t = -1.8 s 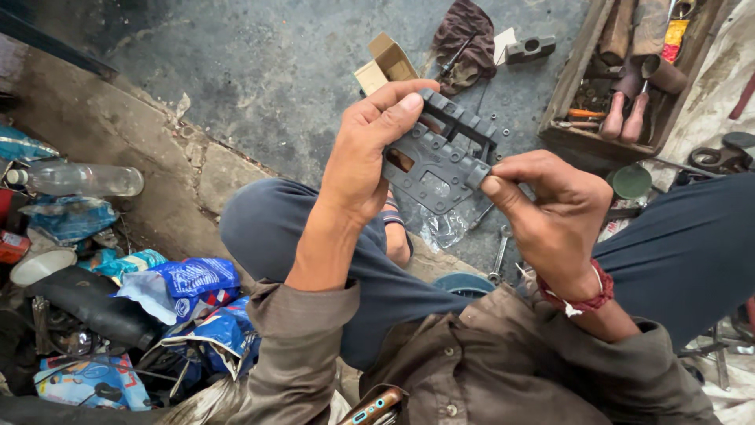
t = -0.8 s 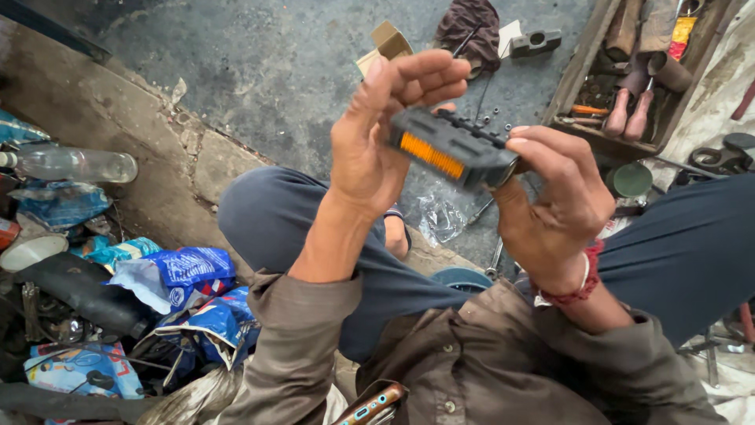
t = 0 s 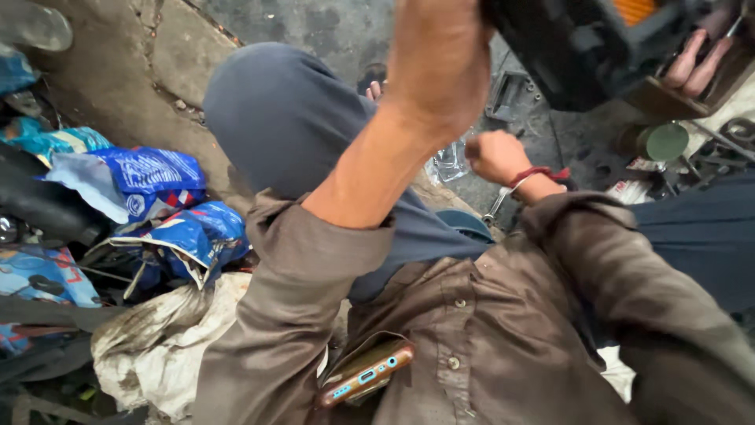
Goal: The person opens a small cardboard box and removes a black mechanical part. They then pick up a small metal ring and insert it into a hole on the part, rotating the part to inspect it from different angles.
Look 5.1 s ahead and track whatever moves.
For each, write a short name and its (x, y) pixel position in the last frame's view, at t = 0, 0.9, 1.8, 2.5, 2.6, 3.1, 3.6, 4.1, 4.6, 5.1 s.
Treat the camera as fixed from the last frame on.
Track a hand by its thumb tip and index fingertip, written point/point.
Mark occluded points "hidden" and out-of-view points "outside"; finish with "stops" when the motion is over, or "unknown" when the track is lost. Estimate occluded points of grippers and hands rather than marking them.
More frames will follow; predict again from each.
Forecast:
black bicycle pedal with orange reflectors: (602, 41) hidden outside outside outside outside outside outside (486, 29) (528, 19)
left hand: outside (678, 0)/(676, 23) outside outside outside outside outside outside outside outside
right hand: (472, 155)/(470, 150) (459, 148)/(453, 132) (648, 48)/(657, 29) outside outside (735, 76)/(754, 65) (718, 72)/(734, 58) (707, 83)/(721, 52) (460, 101)/(466, 87) (440, 160)/(440, 159)

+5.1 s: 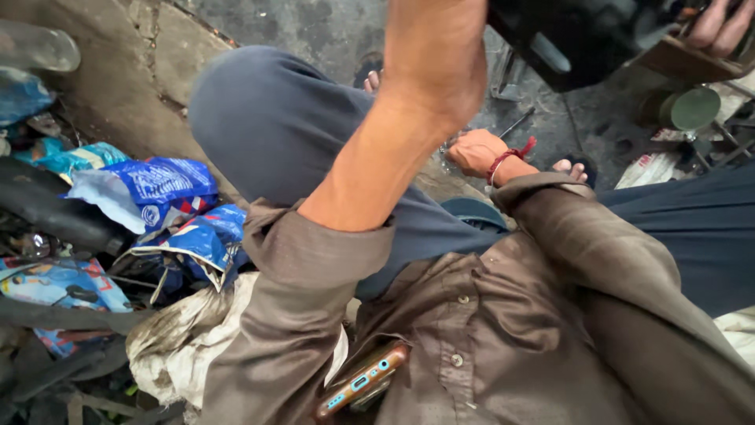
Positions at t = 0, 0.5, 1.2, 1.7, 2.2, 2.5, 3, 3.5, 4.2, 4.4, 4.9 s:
black bicycle pedal with orange reflectors: (578, 33) (593, 7) outside outside outside outside outside outside outside outside outside
right hand: (461, 162)/(461, 161) (465, 167)/(470, 163) (731, 49)/(738, 41) (700, 50)/(748, 39) (722, 52)/outside (618, 106)/outside (596, 151)/outside (606, 156)/outside (615, 149)/(680, 104) (614, 150)/(684, 97) (590, 33)/(617, 12)

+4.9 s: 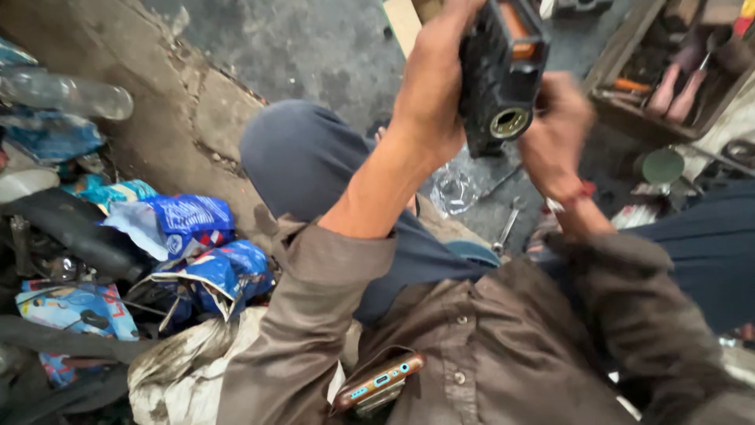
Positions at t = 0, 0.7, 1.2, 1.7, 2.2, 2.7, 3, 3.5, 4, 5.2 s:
black bicycle pedal with orange reflectors: (501, 73) (537, 103) (558, 91) (551, 63) (540, 57) (542, 58) (541, 57) (557, 58) (539, 64) (529, 23)
left hand: outside/(506, 15) (484, 51)/(492, 36) (508, 65)/(520, 19) outside outside outside/(548, 7) outside/(534, 22) outside/(546, 15) outside outside
right hand: (506, 106)/(521, 91) (423, 183)/(410, 167) (427, 183)/(417, 166) (429, 181)/(419, 170) (481, 172)/(473, 155) (589, 77)/(606, 74) (577, 84)/(593, 85) (592, 85)/(607, 93) (605, 96)/(591, 94) (451, 175)/(454, 175)

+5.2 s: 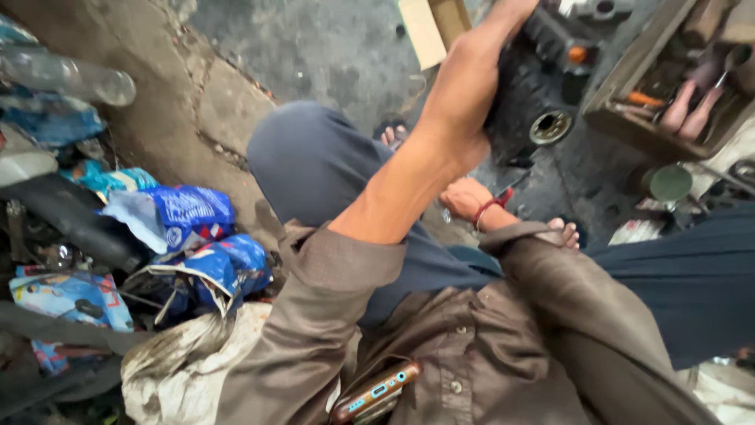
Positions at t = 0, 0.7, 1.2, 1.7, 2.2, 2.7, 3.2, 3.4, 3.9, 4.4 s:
black bicycle pedal with orange reflectors: (543, 80) (533, 70) (514, 57) (481, 54) (468, 54) (463, 52) (462, 51) (467, 45) (531, 24) (587, 16)
left hand: (518, 7)/(553, 15) outside/(541, 10) outside/(533, 0) outside/(500, 4) outside/(483, 2) outside/(479, 0) outside outside outside outside
right hand: (452, 205)/(455, 204) (472, 209)/(476, 209) (486, 226)/(488, 224) (488, 222)/(491, 218) (485, 219)/(489, 212) (486, 216)/(491, 213) (485, 195)/(490, 189) (482, 175)/(488, 175) (601, 70)/(598, 72) (642, 38)/(670, 10)

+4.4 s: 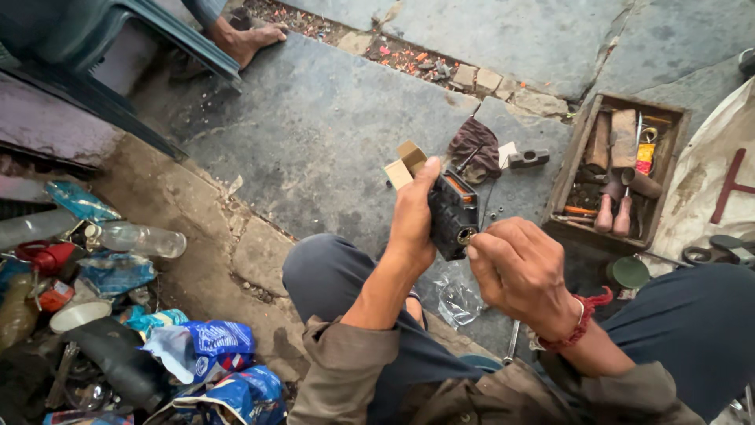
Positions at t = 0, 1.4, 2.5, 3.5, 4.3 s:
left hand: (431, 163)/(448, 178) (438, 153)/(467, 181) (435, 144)/(468, 170) (432, 144)/(460, 169) (428, 147)/(455, 171)
right hand: (470, 246)/(475, 239) (463, 258)/(496, 263) (456, 265)/(493, 275) (454, 268)/(490, 278) (450, 270)/(486, 277)

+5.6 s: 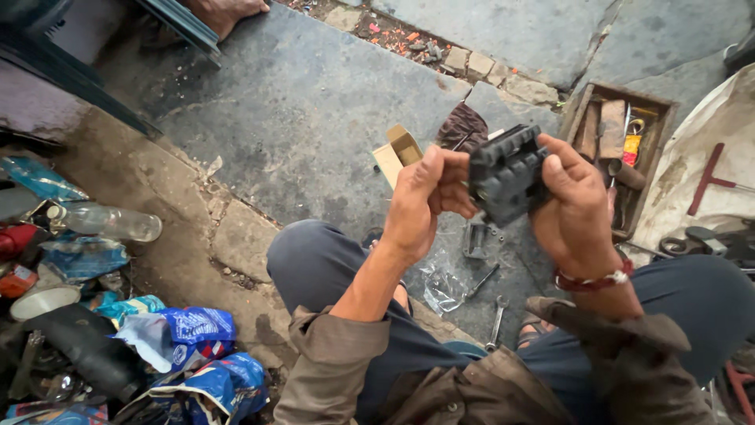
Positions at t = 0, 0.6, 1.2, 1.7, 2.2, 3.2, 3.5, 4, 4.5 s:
black bicycle pedal with orange reflectors: (508, 175) (522, 176) (551, 165) (520, 157) (436, 172) (413, 165) (404, 158) (411, 160) (416, 157)
left hand: (430, 153)/(472, 164) (452, 165)/(481, 171) (425, 131)/(485, 146) (417, 130)/(461, 134) (385, 135)/(420, 131) (375, 117)/(405, 130) (360, 112)/(396, 125) (368, 114)/(401, 128) (372, 114)/(405, 131)
right hand: (549, 159)/(535, 137) (556, 151)/(520, 141) (583, 146)/(553, 145) (552, 130)/(525, 128) (466, 132)/(464, 134) (423, 152)/(431, 135) (444, 177)/(458, 153) (420, 218)/(428, 202) (429, 205)/(435, 194)

